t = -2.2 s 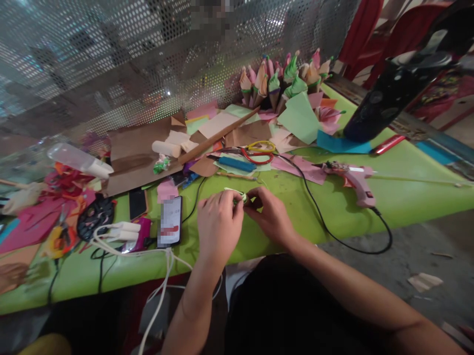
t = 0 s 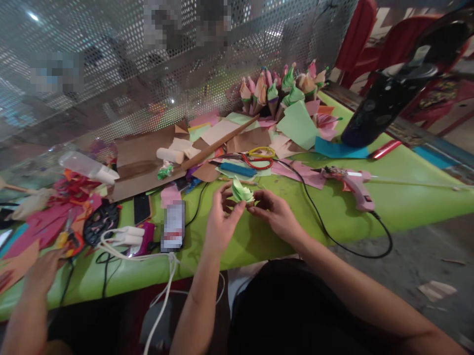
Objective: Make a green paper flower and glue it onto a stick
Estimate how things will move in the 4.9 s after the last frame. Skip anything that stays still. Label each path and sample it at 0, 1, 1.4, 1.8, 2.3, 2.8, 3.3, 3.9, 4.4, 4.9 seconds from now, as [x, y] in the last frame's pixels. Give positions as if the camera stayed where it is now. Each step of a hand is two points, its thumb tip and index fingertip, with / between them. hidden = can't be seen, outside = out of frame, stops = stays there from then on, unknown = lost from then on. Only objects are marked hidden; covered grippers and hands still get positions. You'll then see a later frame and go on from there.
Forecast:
left hand: [245, 200]/[235, 186] [243, 201]/[245, 206] [245, 202]/[243, 210] [243, 204]/[243, 207] [242, 201]/[245, 204] [242, 203]/[244, 208] [242, 204]/[243, 196] [234, 196]/[231, 193] [252, 200]/[247, 188] [250, 206]/[235, 184]
right hand: [246, 209]/[248, 202] [246, 210]/[251, 205] [246, 212]/[251, 205] [245, 214]/[252, 206] [246, 211]/[252, 204] [245, 213]/[251, 206] [248, 212]/[251, 204] [248, 213]/[250, 204] [247, 211]/[251, 196] [243, 203]/[240, 207]

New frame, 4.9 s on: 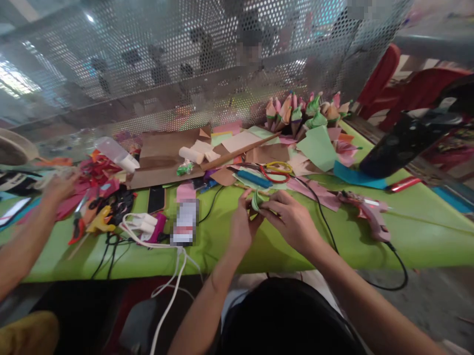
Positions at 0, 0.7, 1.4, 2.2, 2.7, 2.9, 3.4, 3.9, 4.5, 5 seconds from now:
left hand: [265, 214]/[253, 190] [259, 212]/[253, 195] [259, 213]/[252, 197] [257, 211]/[252, 196] [257, 205]/[253, 192] [256, 205]/[253, 192] [261, 207]/[255, 193] [258, 207]/[256, 194] stops
right hand: [261, 209]/[256, 213] [256, 206]/[258, 213] [262, 205]/[258, 210] [260, 207]/[257, 214] [261, 207]/[259, 213] [263, 207]/[259, 211] [266, 206]/[262, 210] [265, 205]/[259, 210] [269, 204]/[264, 206] [272, 213]/[261, 211]

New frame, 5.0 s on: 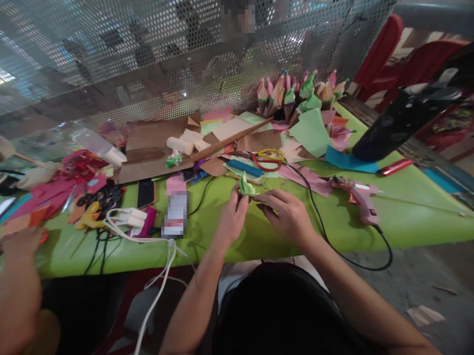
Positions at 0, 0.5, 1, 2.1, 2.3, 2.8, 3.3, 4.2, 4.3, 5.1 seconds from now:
left hand: [246, 195]/[245, 181] [246, 194]/[246, 182] [246, 194]/[246, 182] [249, 194]/[248, 186] [249, 193]/[247, 187] [248, 195]/[248, 187] [248, 193]/[250, 185] [252, 199]/[251, 185] stops

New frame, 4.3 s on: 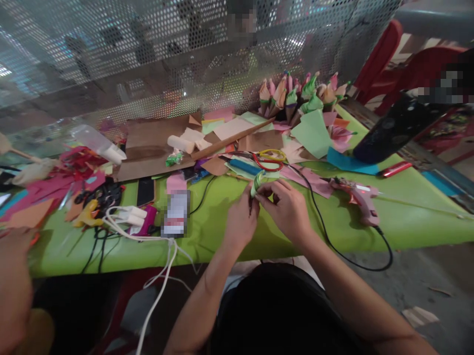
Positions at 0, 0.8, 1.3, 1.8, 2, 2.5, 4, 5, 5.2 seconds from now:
left hand: [255, 199]/[253, 184] [253, 199]/[256, 186] [254, 195]/[258, 187] [253, 193]/[257, 186] [253, 194]/[256, 186] [252, 194]/[256, 186] [253, 200]/[258, 194] [252, 200]/[257, 188] [252, 201]/[256, 187]

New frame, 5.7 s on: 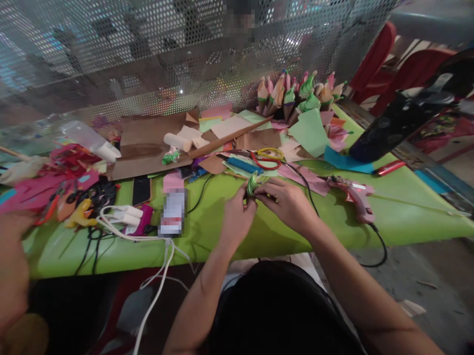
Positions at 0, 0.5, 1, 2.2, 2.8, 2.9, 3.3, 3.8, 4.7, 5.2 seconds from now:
left hand: [251, 200]/[253, 185] [250, 198]/[250, 184] [249, 197]/[249, 183] [246, 197]/[240, 182] [241, 196]/[245, 188] [242, 195]/[246, 188] [242, 196]/[246, 192] [244, 196]/[246, 194] [247, 193]/[249, 194] [248, 194]/[251, 194]
right hand: [258, 195]/[252, 198] [267, 195]/[263, 197] [264, 200]/[253, 201] [260, 193]/[251, 193] [261, 197]/[251, 196] [260, 198]/[249, 196] [259, 199]/[250, 199] [262, 205]/[249, 200] [263, 207]/[250, 200] [269, 202]/[257, 198]

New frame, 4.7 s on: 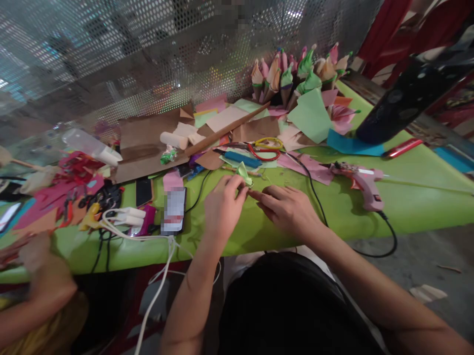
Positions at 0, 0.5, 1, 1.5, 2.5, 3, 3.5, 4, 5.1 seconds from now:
green paper flower with brown cone base: [244, 177] [246, 178] [245, 175] [249, 179] stops
left hand: [243, 188]/[246, 190] [245, 189]/[248, 190] [245, 189]/[248, 188] [245, 191]/[244, 187] [248, 189]/[247, 174] [252, 189]/[253, 177] [256, 191]/[246, 172] [253, 192]/[246, 173] [249, 189]/[250, 175]
right hand: [261, 201]/[247, 196] [267, 196]/[254, 192] [261, 192]/[250, 188] [262, 189]/[257, 187] [257, 182]/[255, 182] [259, 184]/[256, 181] [255, 186]/[250, 188] [253, 187]/[253, 191] [252, 188]/[252, 192]

